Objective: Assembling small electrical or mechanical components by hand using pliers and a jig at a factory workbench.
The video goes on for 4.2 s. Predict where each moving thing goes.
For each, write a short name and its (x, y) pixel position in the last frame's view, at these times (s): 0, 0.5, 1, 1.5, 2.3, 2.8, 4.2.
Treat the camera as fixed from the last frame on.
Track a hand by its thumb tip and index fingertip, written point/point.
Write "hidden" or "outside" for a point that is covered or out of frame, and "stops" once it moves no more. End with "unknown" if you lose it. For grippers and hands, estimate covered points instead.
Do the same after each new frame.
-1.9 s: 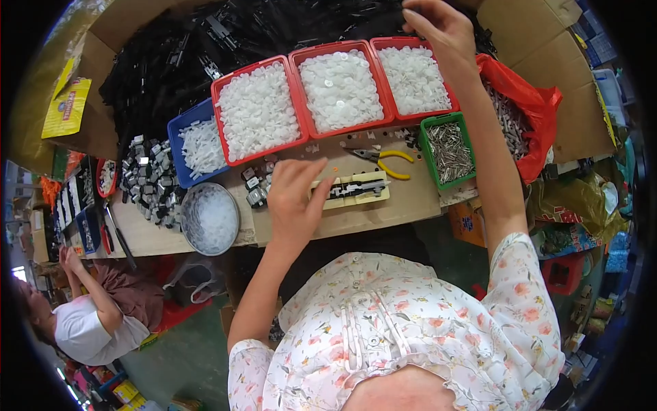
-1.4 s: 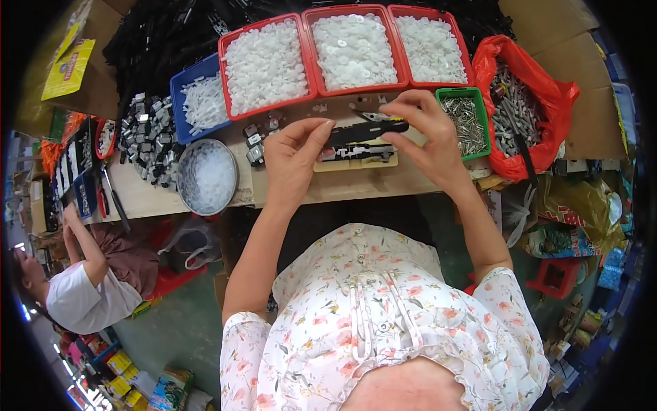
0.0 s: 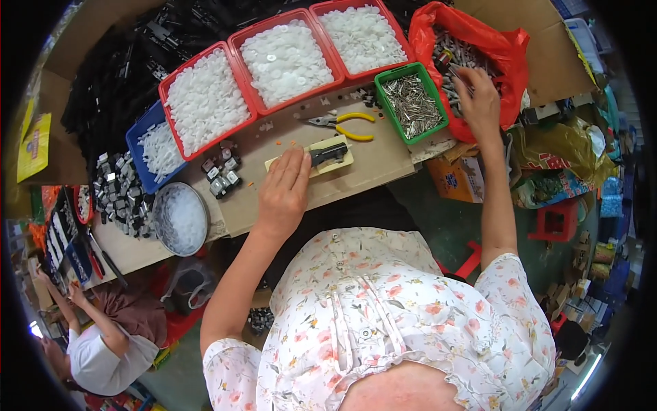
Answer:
small hammer with black handle: (457, 74) (444, 85) (359, 152) (357, 157) (315, 163) (328, 157) (466, 76)
long black plastic cover: (324, 154) (323, 153) (321, 155) (320, 155) (308, 157) (308, 156) (330, 151)
left hand: (301, 175)/(303, 155) (301, 178)/(304, 153) (303, 176)/(309, 152) (306, 177)/(310, 153) (330, 186)/(322, 164) (311, 188)/(304, 168) (320, 165)/(318, 144)
right hand: (457, 81)/(461, 71) (451, 104)/(451, 93) (386, 163)/(375, 145) (380, 169)/(369, 149) (344, 165)/(326, 135) (360, 160)/(341, 136) (472, 82)/(475, 72)

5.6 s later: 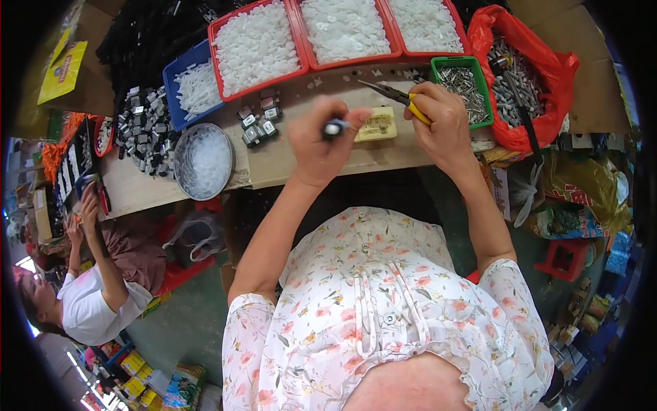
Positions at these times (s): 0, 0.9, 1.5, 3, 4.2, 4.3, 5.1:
yellow-handled pliers: (404, 99) (395, 120) (397, 137) (382, 92) stops
long black plastic cover: (332, 128) (351, 128) (351, 140) hidden hidden hidden hidden
long black plastic housing with gears: (333, 133) (353, 131) (353, 143) hidden hidden hidden hidden
small silver and black block: (269, 128) (269, 128) (269, 128) (269, 128) (269, 128) (268, 130) (289, 128)
left hand: (365, 106)/(340, 114) (375, 133)/(357, 130) (370, 144)/(364, 152) (245, 1)/outside (272, 142)/(263, 118) (266, 150)/(257, 124) (294, 145)/(281, 120)
right hand: (419, 113)/(418, 112) (413, 131)/(409, 124) (416, 146)/(411, 139) (403, 120)/(390, 91) (367, 129)/(365, 118) (367, 133)/(363, 123) (374, 143)/(362, 125)

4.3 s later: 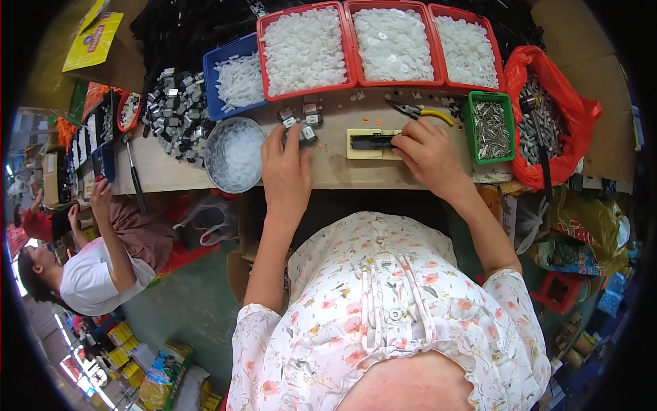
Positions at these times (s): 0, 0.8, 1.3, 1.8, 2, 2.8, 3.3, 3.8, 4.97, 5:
long black plastic housing: (381, 143) (379, 143) (380, 143) (417, 142) (417, 142) (394, 143) (381, 143) (378, 143) (389, 143) (389, 143)
small silver and black block: (308, 134) (328, 135) (325, 136) (326, 135) (327, 133) (347, 140) (361, 141) stops
left hand: (302, 152)/(298, 127) (330, 152)/(321, 126) (326, 154)/(316, 129) (326, 153)/(315, 129) (328, 152)/(317, 128) (349, 148)/(349, 131) (345, 145)/(341, 126) (354, 156)/(357, 137) (302, 60)/(301, 58) (305, 59)/(304, 59)
right hand: (401, 152)/(399, 143) (406, 162)/(397, 144) (406, 164)/(397, 145) (341, 142)/(339, 128) (336, 142)/(334, 129) (362, 144)/(355, 128) (372, 152)/(370, 135) (371, 152)/(367, 135) (492, 122)/(495, 119) (492, 122)/(495, 119)

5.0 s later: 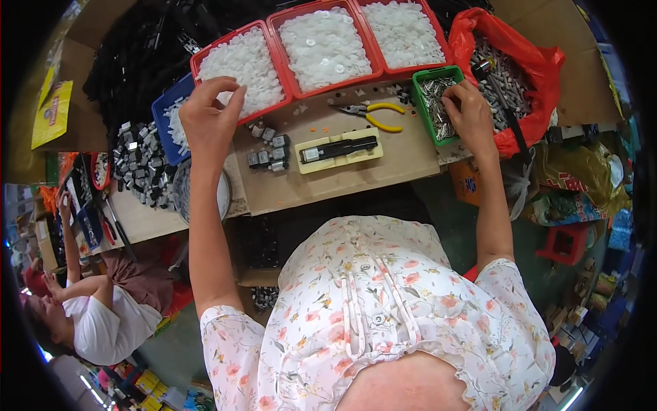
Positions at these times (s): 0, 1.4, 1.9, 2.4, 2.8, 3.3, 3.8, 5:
small white plastic gear: (226, 98) (346, 140) (334, 144) (332, 153) (323, 153) stops
left hand: (239, 88)/(238, 88) (333, 142)/(338, 138) (331, 154)/(327, 143) (340, 166)/(330, 146) (323, 171)/(317, 156) (330, 174)/(328, 156) (331, 168)/(328, 156) (296, 59)/(288, 54)
right hand: (447, 98)/(451, 95) (350, 134)/(350, 131) (344, 147)/(344, 139) (340, 154)/(343, 146) (337, 149)/(336, 142) (336, 149)/(336, 142) (339, 145)/(336, 138) (449, 100)/(449, 94)

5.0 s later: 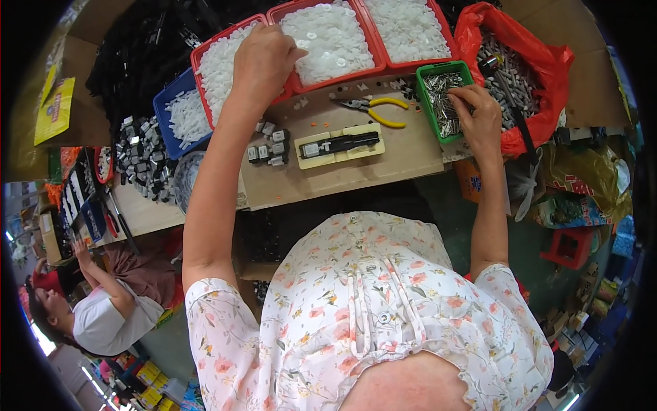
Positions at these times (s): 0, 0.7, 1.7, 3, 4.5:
small white plastic gear: hidden (340, 92) (338, 104) (330, 146) (332, 146)
left hand: (298, 53)/(290, 47) (335, 89)/(337, 91) (337, 105)/(336, 98) (318, 160)/(306, 141) (320, 166)/(315, 148)
right hand: (454, 96)/(454, 90) (350, 89)/(346, 80) (353, 106)/(347, 96) (345, 148)/(343, 141) (446, 102)/(448, 90)

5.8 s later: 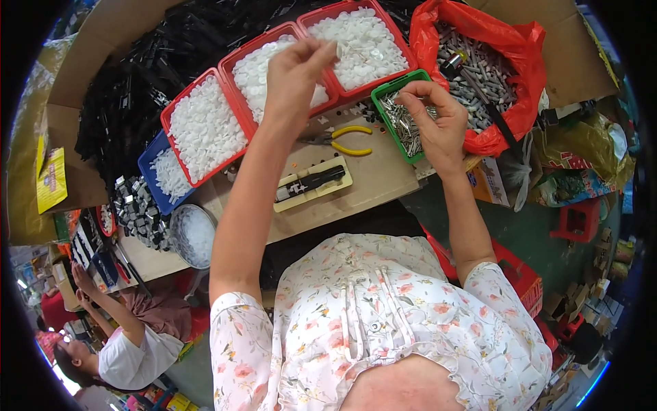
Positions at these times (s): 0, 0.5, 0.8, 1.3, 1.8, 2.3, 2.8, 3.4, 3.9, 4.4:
small white plastic gear: (338, 49) (320, 136) (317, 145) (325, 150) (315, 164) (311, 175) (309, 182) stops
thin metal pin: (398, 97) (321, 129) (316, 144) (329, 151) (316, 165) (312, 176) hidden hidden hidden hidden
left hand: (334, 42)/(335, 52) (307, 129)/(316, 132) (308, 137)/(317, 138) (320, 152)/(321, 141) (322, 175)/(311, 160) (318, 190)/(309, 166) (308, 202)/(297, 187) (316, 204)/(312, 188) (313, 204)/(310, 187) (309, 209)/(306, 195)
right hand: (404, 95)/(403, 91) (325, 132)/(326, 124) (326, 145)/(322, 138) (337, 155)/(333, 147) (330, 164)/(324, 157) (326, 179)/(319, 173) (323, 181)/(319, 176) (325, 180)/(321, 174) (326, 182)/(314, 174) (332, 178)/(322, 167)

